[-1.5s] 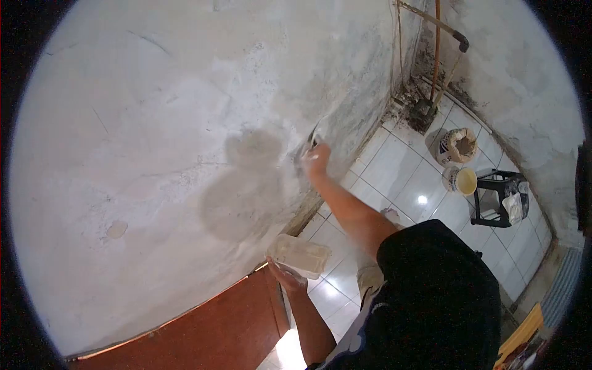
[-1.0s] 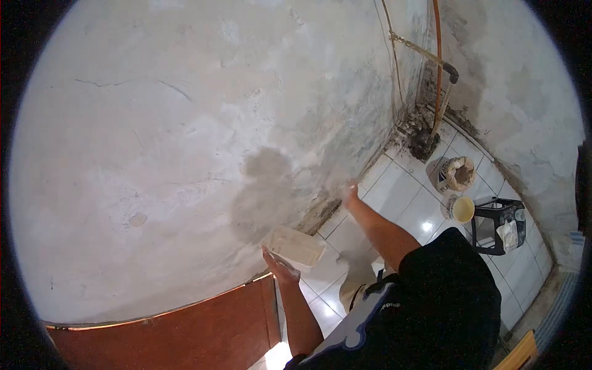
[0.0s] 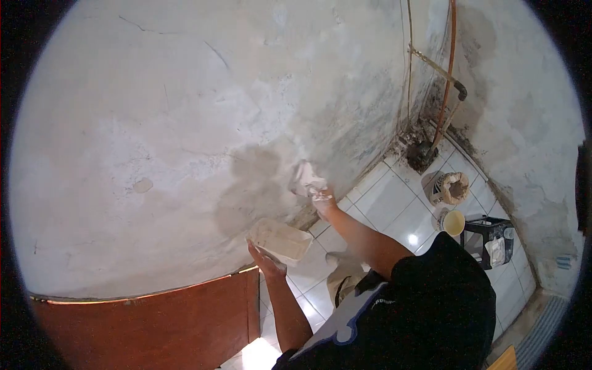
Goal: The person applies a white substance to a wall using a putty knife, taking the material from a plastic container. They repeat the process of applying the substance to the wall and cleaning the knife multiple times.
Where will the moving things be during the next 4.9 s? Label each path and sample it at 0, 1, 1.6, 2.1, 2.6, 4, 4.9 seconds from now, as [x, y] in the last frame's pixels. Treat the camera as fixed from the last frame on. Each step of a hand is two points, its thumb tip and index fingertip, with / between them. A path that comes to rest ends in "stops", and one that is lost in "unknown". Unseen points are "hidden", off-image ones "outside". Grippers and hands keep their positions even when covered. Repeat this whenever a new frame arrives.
rectangular plastic putty container: [280, 241] [285, 218] [273, 225] [283, 217] [271, 231] [275, 243] [295, 197]
plaster-covered putty knife: [309, 180] [347, 152] [328, 149] [318, 162] [360, 124] [315, 164] [361, 147]
left hand: [248, 242]/[261, 227] [249, 216]/[260, 201] [239, 226]/[251, 209] [249, 217]/[260, 201] [236, 237]/[245, 219] [240, 246]/[252, 228] [255, 191]/[269, 175]
right hand: [309, 187]/[308, 181] [341, 153]/[339, 149] [329, 158]/[326, 153] [325, 172]/[324, 166] [353, 124]/[351, 126] [324, 167]/[319, 157] [352, 154]/[353, 151]

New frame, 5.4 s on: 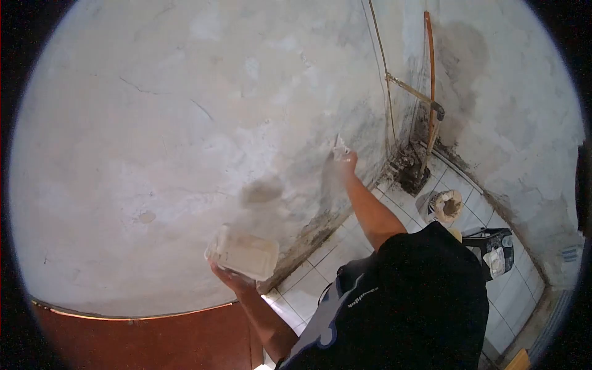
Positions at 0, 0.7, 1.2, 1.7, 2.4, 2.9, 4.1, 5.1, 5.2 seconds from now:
rectangular plastic putty container: [243, 253] [271, 231] [255, 283] [269, 267] [269, 263] [261, 281] [280, 259] [301, 254] [308, 257]
plaster-covered putty knife: [339, 149] [352, 161] [327, 156] [334, 175] [306, 198] [326, 165] [313, 231] [327, 247] [333, 246]
left hand: [213, 263]/[213, 243] [230, 229]/[242, 208] [224, 286]/[231, 270] [235, 269]/[245, 250] [233, 268]/[240, 246] [228, 286]/[237, 269] [248, 261]/[256, 242] [317, 258]/[290, 240] [326, 261]/[297, 242]
right hand: [334, 152]/[337, 151] [345, 162]/[343, 156] [324, 160]/[327, 152] [330, 178]/[327, 173] [308, 203]/[302, 201] [324, 167]/[325, 161] [316, 241]/[310, 233] [324, 256]/[318, 245] [327, 253]/[321, 245]

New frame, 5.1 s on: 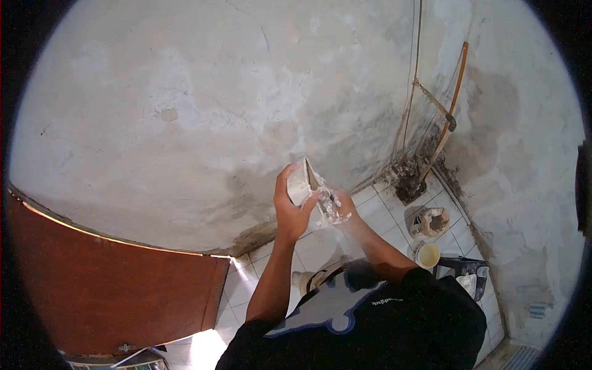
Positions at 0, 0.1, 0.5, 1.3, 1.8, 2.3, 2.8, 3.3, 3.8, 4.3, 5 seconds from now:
rectangular plastic putty container: [301, 183] [306, 188] [336, 204] [255, 270] [265, 271] [257, 247] [248, 259] [251, 254] [258, 256] [261, 258] [267, 247]
plaster-covered putty knife: [323, 192] [328, 195] [352, 182] [302, 259] [293, 257] [301, 215] [290, 211] [293, 222] [299, 205] [306, 200] [303, 209]
left hand: [314, 192]/[295, 167] [321, 197]/[301, 170] [350, 220]/[333, 188] [248, 275]/[244, 245] [244, 266]/[254, 256] [241, 238]/[248, 237] [232, 250]/[240, 249] [235, 245]/[241, 244] [239, 248]/[249, 247] [242, 251]/[249, 250] [249, 240]/[256, 238]
right hand: [318, 199]/[315, 189] [320, 199]/[316, 192] [347, 187]/[342, 179] [305, 263]/[306, 252] [300, 260]/[302, 249] [300, 217]/[303, 211] [286, 213]/[290, 209] [293, 225]/[293, 220] [301, 200]/[303, 198] [305, 196]/[307, 195] [306, 205]/[306, 203]

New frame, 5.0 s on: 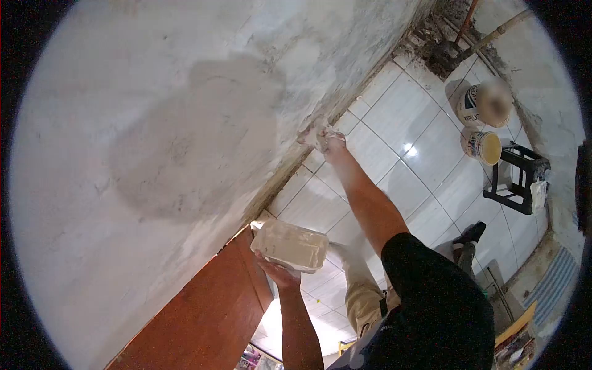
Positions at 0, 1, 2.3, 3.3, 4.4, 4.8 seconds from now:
rectangular plastic putty container: [290, 246] [297, 239] [299, 253] [318, 329] outside outside
plaster-covered putty knife: [316, 136] [314, 155] [332, 116] [389, 265] outside outside
left hand: [255, 254]/[265, 237] [265, 238]/[277, 229] [263, 263]/[276, 244] [274, 339]/[289, 313] outside outside
right hand: [318, 129]/[316, 125] [313, 154]/[309, 148] [332, 120]/[329, 115] [399, 273]/[393, 250] outside outside

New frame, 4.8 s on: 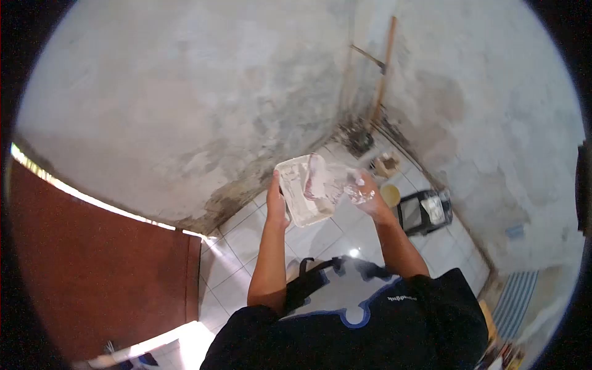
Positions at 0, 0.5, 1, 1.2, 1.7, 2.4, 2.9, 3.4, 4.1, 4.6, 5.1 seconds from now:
rectangular plastic putty container: [303, 191] [320, 180] [323, 172] [329, 172] [332, 178] [343, 186] [350, 154] [352, 130] [348, 132] [348, 133] [355, 143]
plaster-covered putty knife: [323, 179] [330, 177] [337, 173] [341, 174] [347, 181] [356, 189] [365, 153] [365, 126] [357, 130] [359, 131] [372, 142]
clear plastic water cup: [445, 195] [445, 195] [445, 195] [445, 195] [445, 195] [410, 230] [427, 201] [422, 142] [392, 136] [401, 131] [431, 157]
left hand: [276, 173]/[293, 169] [296, 154]/[316, 161] [308, 145]/[327, 153] [316, 143]/[334, 152] [323, 153]/[337, 164] [331, 162]/[343, 173] [330, 129]/[344, 136] [325, 104]/[346, 110] [321, 106]/[340, 110] [326, 111]/[349, 117] [333, 113]/[354, 121]
right hand: [336, 184]/[335, 170] [345, 171]/[349, 156] [363, 177]/[366, 175] [365, 181]/[367, 178] [387, 211]/[390, 206] [400, 214]/[407, 216] [410, 174]/[427, 170] [391, 127]/[397, 93] [368, 126]/[352, 104] [378, 127]/[375, 94] [419, 156]/[445, 142]

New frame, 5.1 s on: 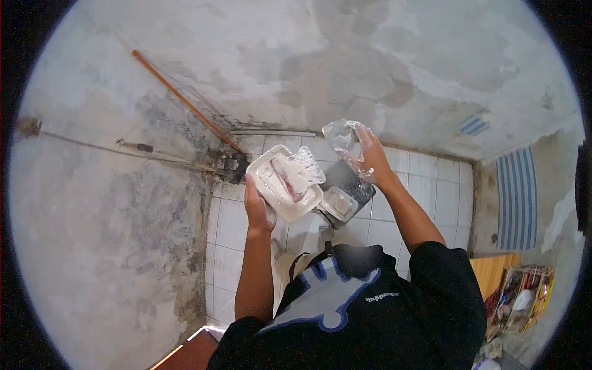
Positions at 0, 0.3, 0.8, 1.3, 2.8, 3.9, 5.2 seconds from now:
rectangular plastic putty container: [284, 183] [299, 196] [307, 204] [298, 195] [295, 263] [252, 271] [199, 264]
plaster-covered putty knife: [297, 171] [312, 186] [318, 197] [312, 185] [298, 233] [249, 202] [275, 250]
clear plastic water cup: [341, 138] [353, 173] [352, 184] stops
left hand: [248, 176]/[267, 166] [268, 188]/[283, 183] [281, 193]/[296, 192] [269, 185]/[284, 182] [214, 282]/[263, 212] [176, 282]/[212, 223] [149, 297]/[157, 232]
right hand: [342, 152]/[352, 125] [351, 181]/[358, 172] [346, 198]/[353, 188] [347, 177]/[347, 172] [299, 232]/[295, 203] [285, 224]/[268, 192] [291, 265]/[284, 237]

